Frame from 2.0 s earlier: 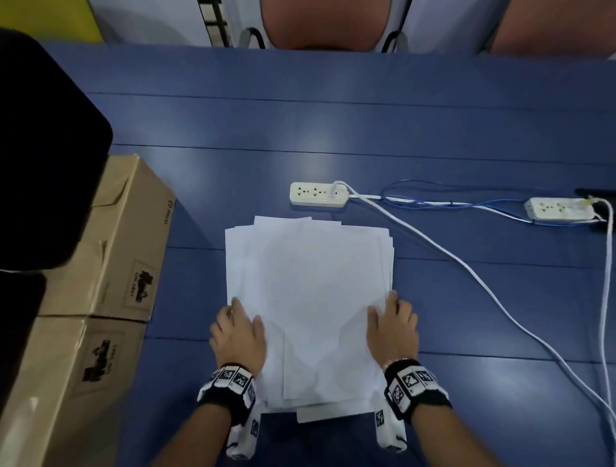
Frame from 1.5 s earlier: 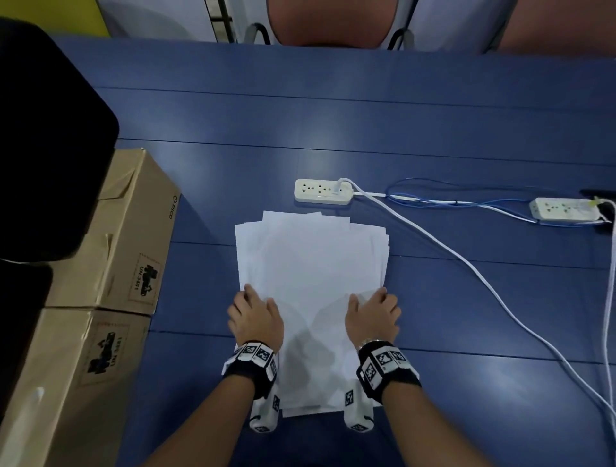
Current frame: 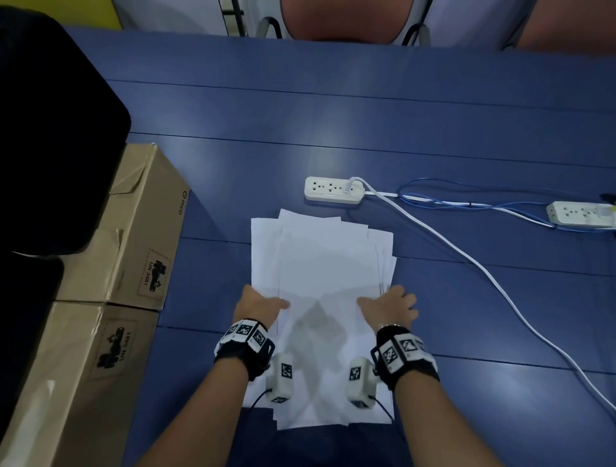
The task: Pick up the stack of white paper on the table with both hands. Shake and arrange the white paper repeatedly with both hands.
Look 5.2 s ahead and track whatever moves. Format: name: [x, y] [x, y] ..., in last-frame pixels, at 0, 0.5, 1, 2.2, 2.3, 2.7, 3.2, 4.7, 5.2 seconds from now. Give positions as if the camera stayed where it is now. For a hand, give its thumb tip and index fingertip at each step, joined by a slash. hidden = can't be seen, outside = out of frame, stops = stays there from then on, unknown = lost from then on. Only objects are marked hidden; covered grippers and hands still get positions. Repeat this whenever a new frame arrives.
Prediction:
stack of white paper: [321, 316] [319, 320] [320, 320] [319, 216] [334, 194] [346, 211] [360, 202] [355, 232] [353, 239]
left hand: [288, 302]/[262, 294] [292, 317]/[279, 305] [283, 316]/[270, 306] [281, 258]/[269, 232] [285, 243]/[272, 212] [297, 241]/[286, 208] [300, 235]/[288, 203] [306, 237]/[291, 203] [302, 242]/[286, 206]
right hand: [363, 303]/[392, 294] [353, 311]/[359, 302] [351, 313]/[361, 310] [366, 264]/[377, 255] [383, 246]/[400, 227] [393, 251]/[406, 228] [406, 252]/[421, 225] [406, 255]/[411, 243] [407, 255]/[410, 241]

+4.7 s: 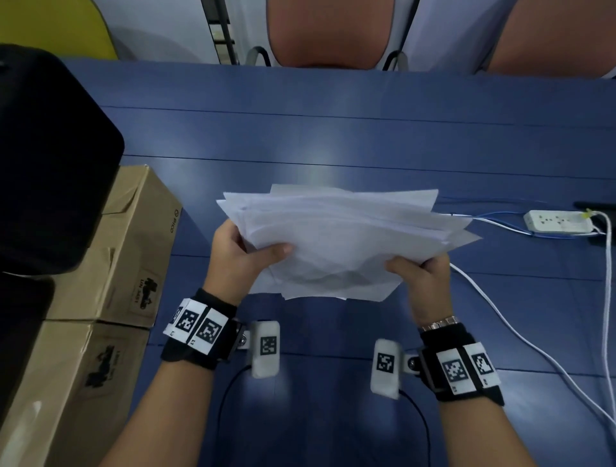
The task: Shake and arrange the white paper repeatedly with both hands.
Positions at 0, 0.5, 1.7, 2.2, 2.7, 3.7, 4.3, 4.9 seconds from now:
stack of white paper: [337, 243] [336, 250] [323, 249] [326, 270] [329, 222] [334, 240] [336, 252] [337, 251]
left hand: [290, 248]/[275, 217] [286, 253]/[270, 220] [274, 289]/[273, 268] [277, 263]/[268, 266] [278, 243]/[273, 226] [275, 249]/[273, 222] [279, 275]/[285, 250] [281, 263]/[287, 233]
right hand: [386, 264]/[390, 252] [387, 263]/[389, 250] [363, 283]/[366, 279] [375, 275]/[382, 272] [374, 245]/[370, 241] [388, 254]/[386, 239] [381, 265]/[382, 254] [394, 255]/[401, 243]

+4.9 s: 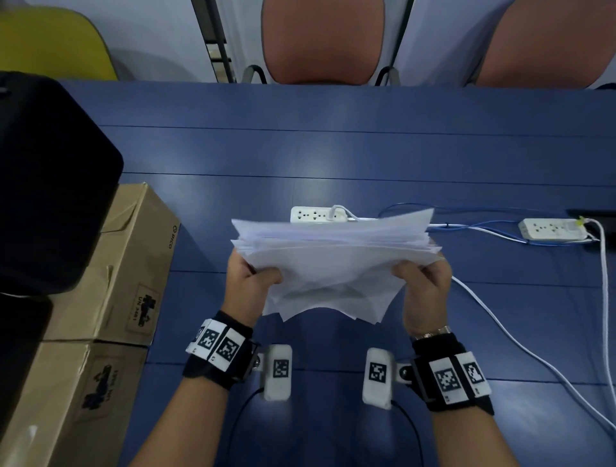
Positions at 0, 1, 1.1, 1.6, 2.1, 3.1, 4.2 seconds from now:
stack of white paper: [334, 265] [340, 257] [335, 268] [335, 263] [335, 246] [318, 270] [333, 278]
left hand: [279, 278]/[284, 248] [283, 272]/[283, 244] [282, 278]/[281, 252] [291, 290]/[291, 269] [295, 286]/[290, 262] [275, 249]/[271, 244] [276, 275]/[268, 256]
right hand: [391, 268]/[396, 256] [387, 271]/[391, 252] [383, 277]/[384, 256] [366, 284]/[366, 268] [375, 275]/[378, 263] [372, 249]/[372, 223] [401, 286]/[402, 267]

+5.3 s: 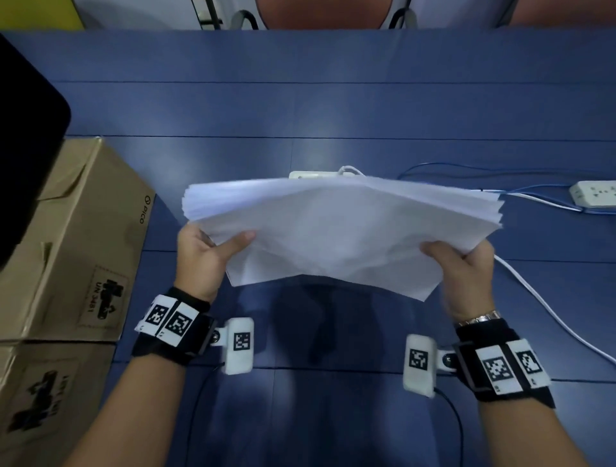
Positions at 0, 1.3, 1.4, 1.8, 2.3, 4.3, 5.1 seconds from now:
stack of white paper: [339, 231] [326, 184] [323, 205] [330, 205] [336, 218] [351, 199] [329, 258]
single white paper sheet: hidden hidden hidden hidden hidden [132, 249] [321, 276]
left hand: [256, 237]/[247, 214] [264, 189]/[227, 125] [278, 225]/[265, 185] [267, 208]/[255, 167] [241, 198]/[234, 160] outside [275, 183]/[271, 176]
right hand: [420, 247]/[430, 233] [389, 192]/[392, 182] [381, 217]/[382, 202] [401, 216]/[403, 182] [411, 225]/[416, 190] [385, 187]/[392, 169] [382, 223]/[368, 207]

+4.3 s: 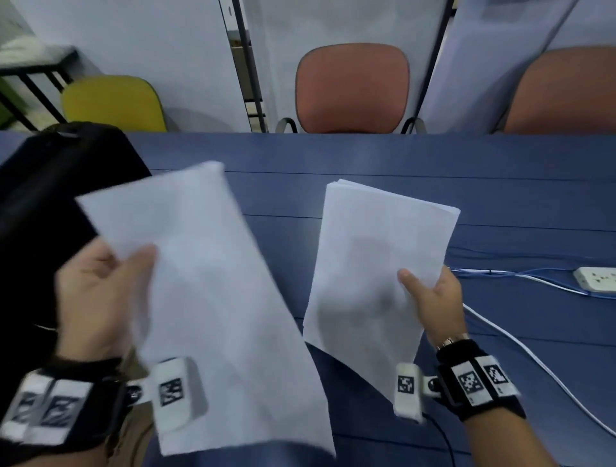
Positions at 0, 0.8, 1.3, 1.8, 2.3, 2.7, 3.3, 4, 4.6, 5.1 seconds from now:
stack of white paper: [375, 279] [359, 328] [359, 308] [358, 290] [361, 284] [361, 286] [361, 287] [362, 287] [354, 283] [355, 271]
single white paper sheet: [217, 313] [352, 343] [352, 304] hidden hidden hidden hidden hidden hidden hidden
left hand: [153, 248]/[154, 242] [319, 267]/[314, 259] [316, 246]/[315, 253] [321, 278]/[309, 266] [319, 296]/[320, 268] [315, 286]/[309, 258] [291, 265]/[299, 253] [294, 264]/[300, 254] [309, 315]/[313, 297] [311, 314]/[311, 286]
right hand: [403, 272]/[408, 258] [401, 302]/[390, 287] [423, 271]/[402, 267] [402, 314]/[406, 286] [405, 295]/[406, 280] [410, 293]/[411, 281] [419, 280]/[420, 276] [429, 272]/[432, 274] [391, 320]/[393, 314] [390, 317]/[387, 296]

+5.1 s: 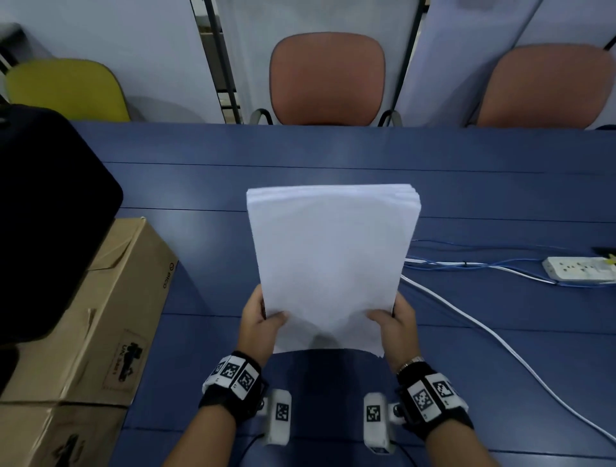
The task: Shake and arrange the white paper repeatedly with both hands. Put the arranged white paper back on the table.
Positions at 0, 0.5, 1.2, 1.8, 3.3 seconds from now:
stack of white paper: [331, 268] [335, 276] [331, 289] [322, 343] [338, 363]
left hand: [286, 315]/[285, 285] [284, 311]/[286, 281] [277, 306]/[281, 288] [269, 366]/[275, 338] [299, 461]/[295, 371]
right hand: [368, 314]/[364, 293] [377, 314]/[380, 307] [374, 305]/[374, 296] [367, 364]/[371, 345] [380, 462]/[382, 378]

